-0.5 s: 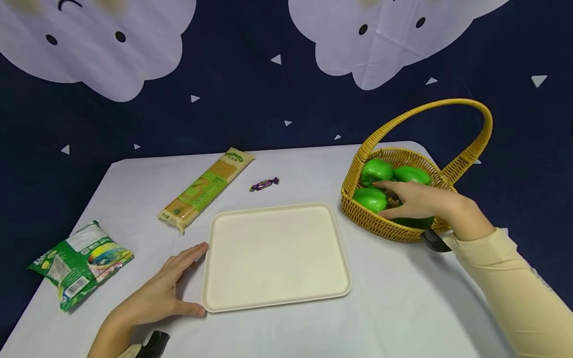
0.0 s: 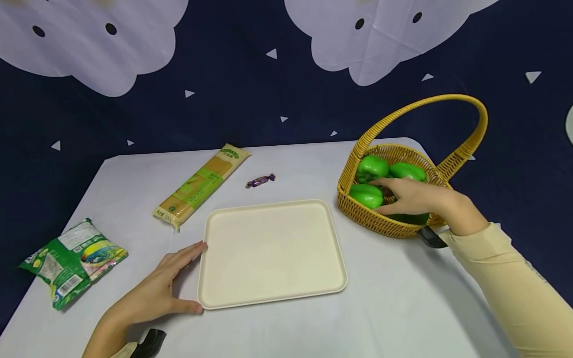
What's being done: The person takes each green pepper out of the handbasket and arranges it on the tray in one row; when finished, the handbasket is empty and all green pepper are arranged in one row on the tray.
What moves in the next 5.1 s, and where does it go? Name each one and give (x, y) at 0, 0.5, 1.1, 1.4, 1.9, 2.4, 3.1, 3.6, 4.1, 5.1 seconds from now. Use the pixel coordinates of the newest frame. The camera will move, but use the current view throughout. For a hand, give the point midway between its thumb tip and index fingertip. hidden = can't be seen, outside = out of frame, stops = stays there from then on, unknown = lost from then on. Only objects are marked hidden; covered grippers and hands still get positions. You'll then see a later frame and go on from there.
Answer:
green bell pepper: (366, 197) (366, 196) (367, 192) (369, 191) (372, 188) (374, 189) (349, 204) (306, 211) (276, 217) (231, 232)
right hand: (373, 199) (372, 197) (372, 191) (373, 190) (377, 187) (383, 188) (354, 203) (307, 207) (271, 214) (225, 231)

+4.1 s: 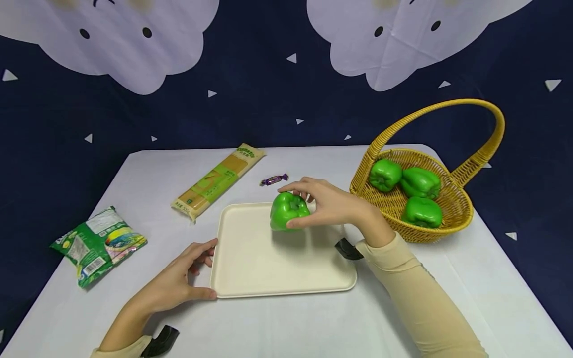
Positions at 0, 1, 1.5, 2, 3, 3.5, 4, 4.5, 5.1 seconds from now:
green bell pepper: (289, 212) (246, 225) (242, 225) (236, 226) stops
right hand: (284, 209) (240, 224) (236, 225) (229, 225) (229, 228) (234, 227) (235, 228) (238, 220) (285, 208)

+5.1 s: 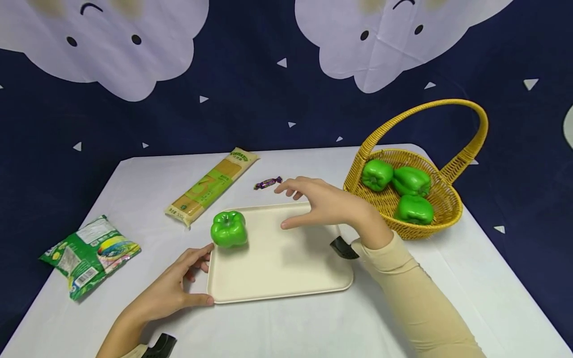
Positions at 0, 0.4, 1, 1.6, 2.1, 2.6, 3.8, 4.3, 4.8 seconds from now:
right hand: (280, 210) (324, 206) (373, 194) (395, 199) (409, 204) (421, 207) (417, 210) (415, 208) (410, 207)

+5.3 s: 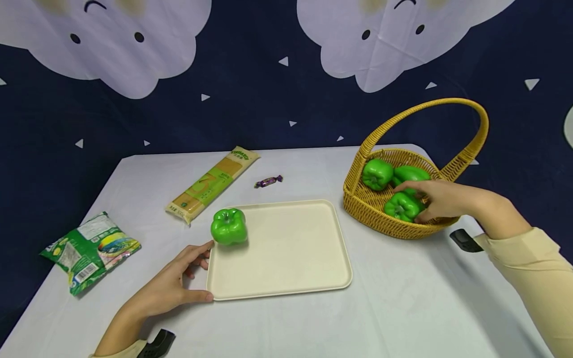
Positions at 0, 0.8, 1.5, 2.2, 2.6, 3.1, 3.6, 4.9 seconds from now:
green bell pepper: (403, 207) (396, 203) (395, 197) (376, 190) (361, 194) (341, 208) (322, 214) (284, 221)
right hand: (406, 207) (401, 204) (403, 195) (383, 192) (365, 197) (348, 211) (329, 216) (290, 221)

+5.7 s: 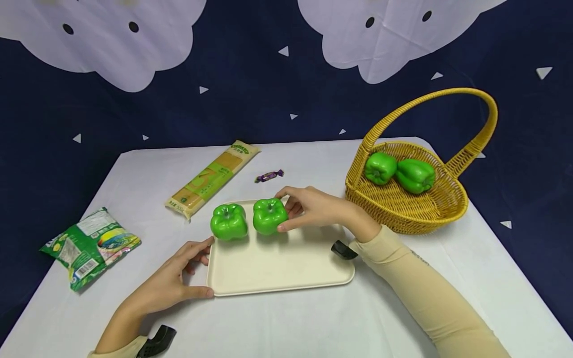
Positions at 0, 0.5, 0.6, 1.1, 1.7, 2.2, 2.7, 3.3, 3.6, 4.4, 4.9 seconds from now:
right hand: (278, 216) (274, 217) (273, 217) (272, 217) (269, 217) (272, 214) (300, 211) (355, 200) (379, 195) (384, 165) (383, 167)

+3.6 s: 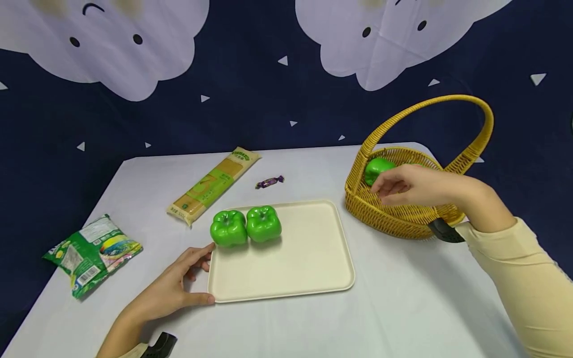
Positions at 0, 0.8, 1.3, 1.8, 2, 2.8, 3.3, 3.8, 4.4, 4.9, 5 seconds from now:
green bell pepper: (379, 171) (379, 171) (379, 173) (379, 174) (379, 173) (379, 174) (376, 176) (373, 179) stops
right hand: (378, 200) (383, 170) (383, 172) (382, 173) (383, 173) (384, 172) (382, 174) (377, 176) (375, 174) (377, 181) (378, 181)

